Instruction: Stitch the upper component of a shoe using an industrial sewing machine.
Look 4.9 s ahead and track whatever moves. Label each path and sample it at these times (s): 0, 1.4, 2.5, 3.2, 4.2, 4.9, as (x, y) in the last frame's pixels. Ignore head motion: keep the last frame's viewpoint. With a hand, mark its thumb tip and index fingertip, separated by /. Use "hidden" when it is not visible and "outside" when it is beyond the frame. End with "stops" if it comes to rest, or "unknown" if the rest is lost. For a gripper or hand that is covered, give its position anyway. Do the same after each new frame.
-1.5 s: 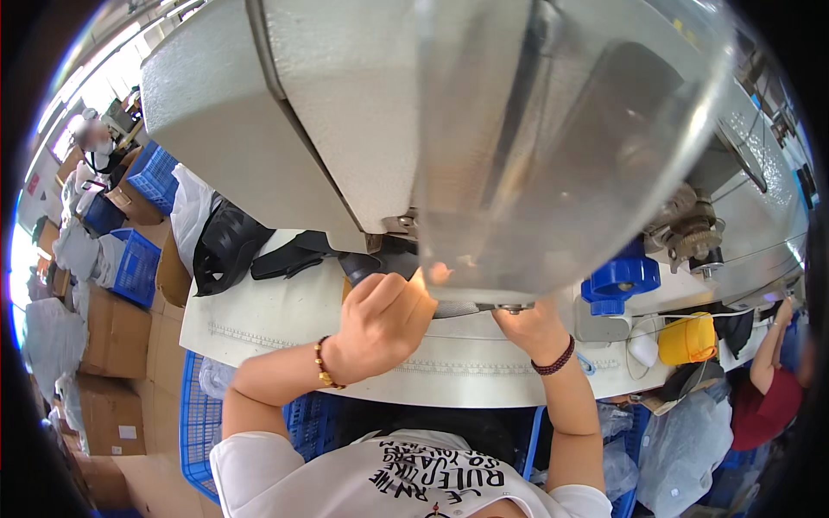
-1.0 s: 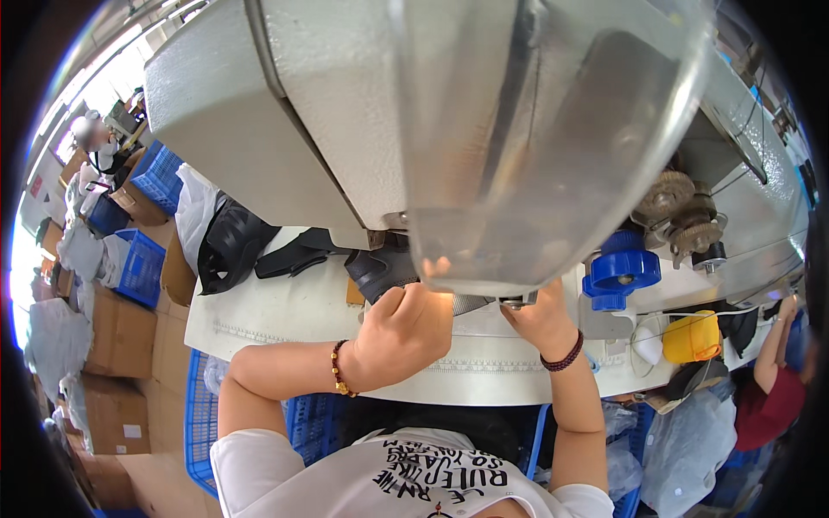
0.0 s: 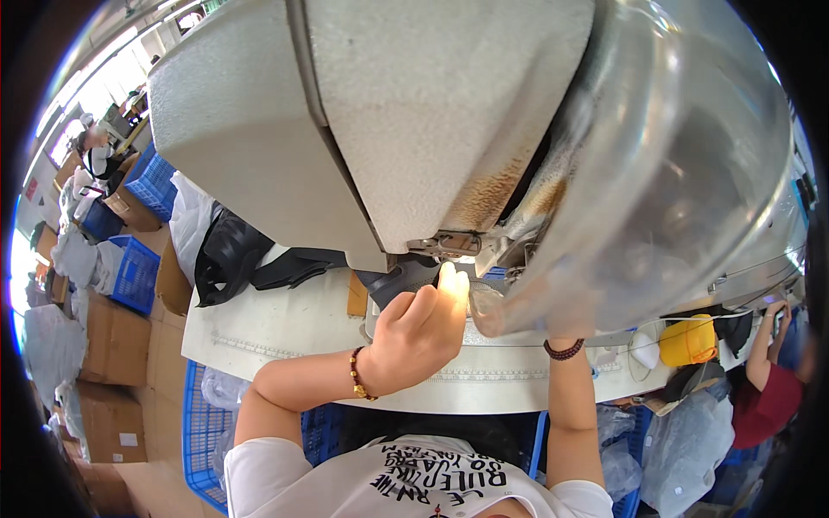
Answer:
black shoe upper: (412, 277) (446, 309) (448, 328) (451, 328) (458, 318) (456, 323)
left hand: (434, 321)/(445, 306) (432, 306)/(449, 284) (417, 321)/(437, 290) (412, 314)/(434, 285) (402, 315)/(422, 308) (409, 320)/(422, 313)
right hand: (504, 284)/(511, 273) (500, 301)/(497, 277) (465, 319)/(469, 300) (469, 325)/(477, 307) (483, 335)/(486, 310) (484, 328)/(488, 309)

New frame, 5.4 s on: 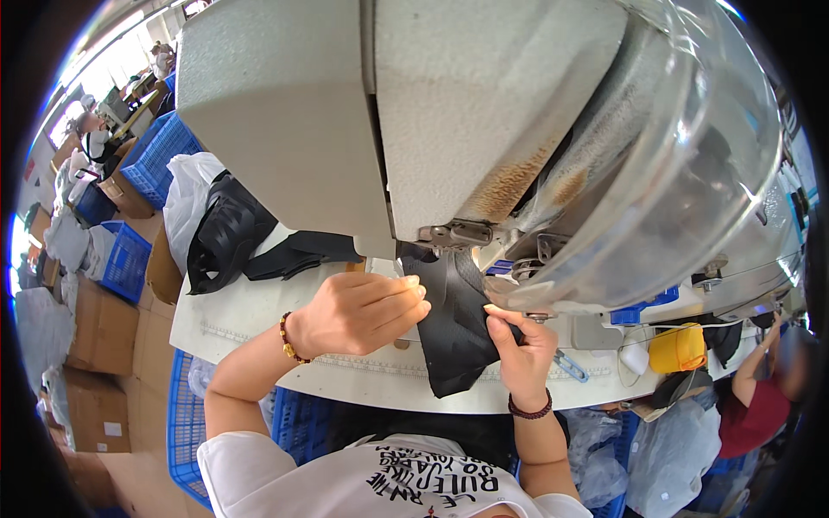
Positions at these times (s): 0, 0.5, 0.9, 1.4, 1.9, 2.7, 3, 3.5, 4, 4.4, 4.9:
black shoe upper: (453, 317) (457, 319) (461, 316) (455, 277) (445, 268) (545, 293) (578, 302) (491, 341) (415, 330) (397, 326) (409, 324)
left hand: (401, 317)/(414, 309) (401, 292)/(417, 285) (398, 283)/(418, 271) (405, 282)/(423, 268) (405, 286)/(427, 265) (422, 323)/(432, 299) (474, 379)/(493, 348) (404, 348)/(460, 312) (326, 363)/(367, 302) (409, 386)/(391, 322) (414, 391)/(404, 351)
right hand: (488, 325)/(486, 311) (489, 307)/(493, 291) (493, 293)/(504, 279) (478, 312)/(483, 292) (477, 326)/(475, 306) (485, 296)/(484, 280) (602, 285)/(598, 275) (573, 397)/(575, 394) (505, 368)/(497, 369) (492, 349)/(485, 329) (448, 364)/(452, 366)

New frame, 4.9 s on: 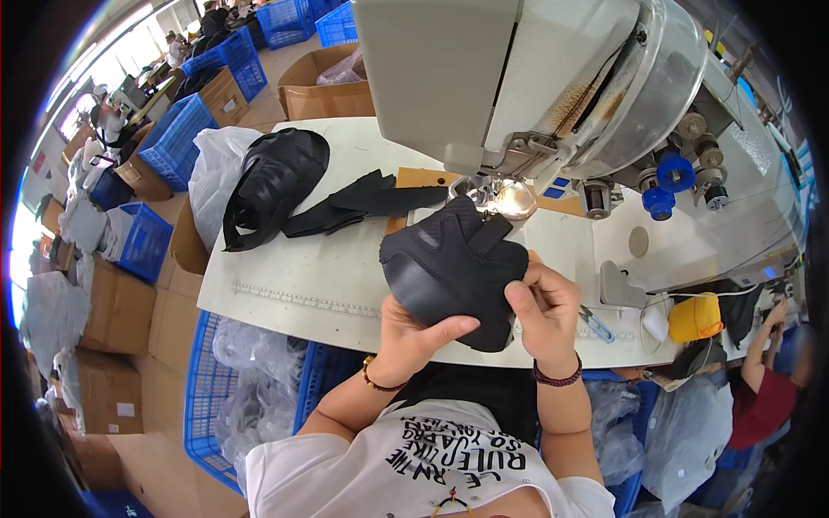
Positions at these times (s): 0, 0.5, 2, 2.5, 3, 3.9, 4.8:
black shoe upper: (453, 272) (448, 285) (391, 273) (252, 194) (283, 174) stops
black shoe upper: hidden hidden hidden hidden hidden (565, 408) (595, 359)
left hand: (469, 321)/(461, 280) (459, 329)/(455, 274) (324, 285)/(352, 229) (191, 257)/(207, 251) (230, 217)/(213, 213) (323, 211)/(325, 198) (556, 425)/(599, 382)
right hand: (502, 293)/(504, 298) (499, 305)/(477, 284) (485, 281)/(450, 291) (317, 237)/(324, 190) (492, 332)/(492, 290) (578, 417)/(581, 409) (623, 329)/(629, 319)

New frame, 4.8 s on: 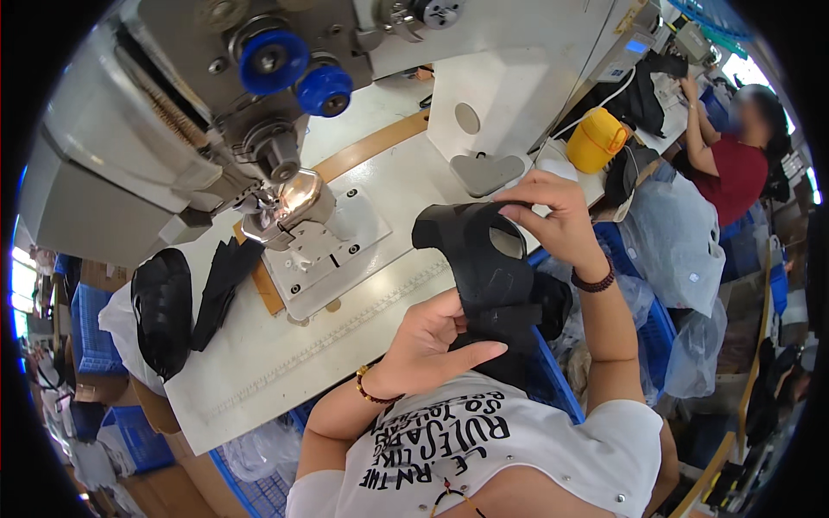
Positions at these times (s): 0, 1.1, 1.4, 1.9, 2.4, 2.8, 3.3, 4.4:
black shoe upper: (490, 265) (431, 245) (336, 249) (323, 242) (319, 250) (317, 258) (314, 257) (321, 250)
black overlay strip: (236, 263) (236, 263) (236, 263) (241, 271) (247, 281) (244, 286) (256, 275) (235, 310)
left hand: (495, 358)/(507, 287) (429, 309)/(413, 222) (307, 297)/(312, 278) (272, 244)/(260, 233) (305, 281)/(284, 231) (295, 271)/(249, 230) (295, 267)/(251, 227) (289, 278)/(289, 239)
right hand: (504, 212)/(500, 199) (424, 204)/(411, 189) (385, 227)/(334, 219) (364, 230)/(328, 225) (345, 257)/(314, 244) (353, 260)/(321, 245) (347, 255)/(307, 244) (352, 255)/(316, 241)

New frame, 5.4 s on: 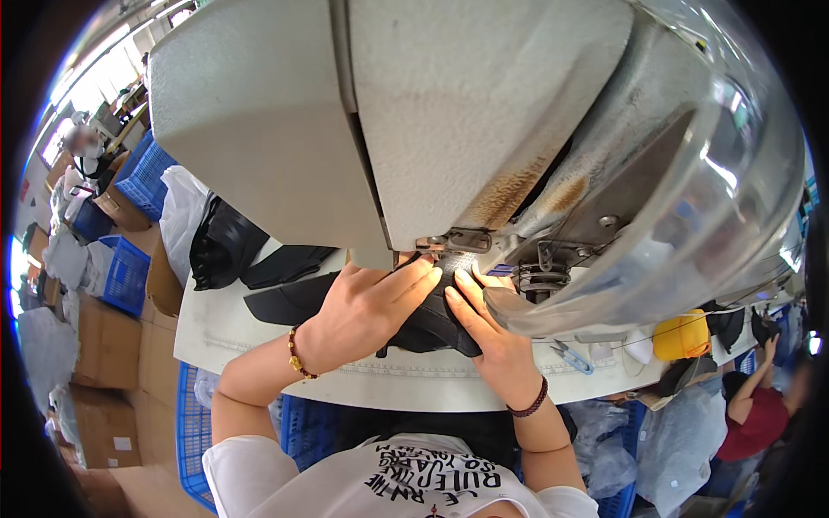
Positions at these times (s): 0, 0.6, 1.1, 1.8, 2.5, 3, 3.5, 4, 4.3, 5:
black shoe upper: (440, 311) (442, 309) (438, 302) (443, 303) (455, 307) (458, 304) (447, 305) (452, 306) (451, 302) (454, 298)
black overlay strip: (317, 295) (319, 291) (311, 297) (311, 306) (353, 342) (384, 310) (415, 279) (416, 287) (418, 287) (414, 268)
left hand: (407, 299)/(432, 273) (393, 300)/(427, 273) (391, 298)/(419, 280) (397, 301)/(421, 277) (430, 302)/(440, 275) (457, 353)/(442, 288) (395, 329)/(421, 303) (410, 340)/(432, 319) (408, 340)/(432, 318) (411, 333)/(442, 300)
right hand: (458, 330)/(449, 294) (468, 326)/(456, 293) (474, 320)/(451, 291) (489, 318)/(463, 292) (488, 285)/(496, 264) (495, 299)/(494, 280) (461, 332)/(474, 291) (459, 343)/(473, 323) (456, 341)/(474, 325) (456, 323)/(463, 293)

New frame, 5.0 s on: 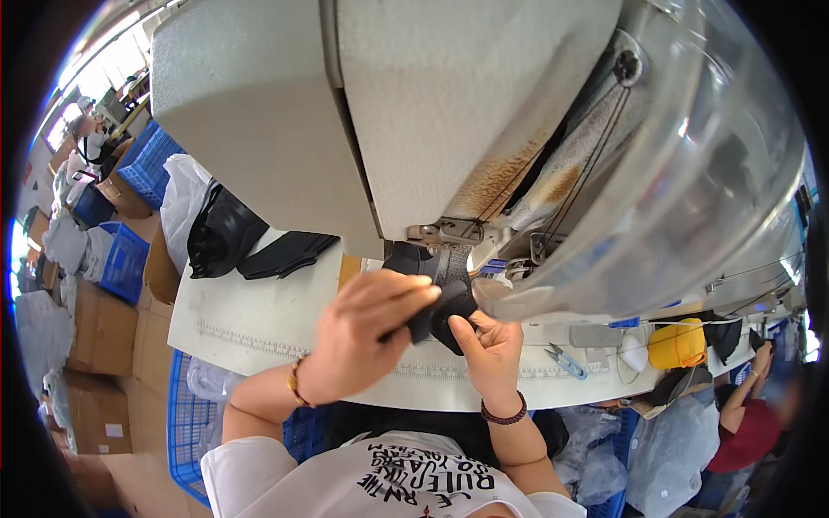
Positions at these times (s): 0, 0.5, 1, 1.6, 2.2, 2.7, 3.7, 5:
black shoe upper: (447, 295) (439, 289) (445, 280) (448, 282) (447, 272) (435, 274) (429, 300) (433, 317)
black overlay strip: (408, 263) (401, 273) (399, 267) (363, 267) (326, 268) hidden hidden hidden
left hand: (402, 329)/(434, 296) (410, 336)/(432, 311) (421, 325)/(442, 293) (414, 302)/(441, 274) (414, 299)/(434, 269) (398, 300)/(416, 280) (377, 265)/(425, 261) (404, 286)/(420, 265)
right hand: (448, 320)/(456, 291) (457, 331)/(466, 309) (464, 315)/(468, 296) (461, 301)/(463, 289) (431, 303)/(435, 297) (486, 323)/(479, 311) (467, 328)/(468, 300) (455, 325)/(452, 280)

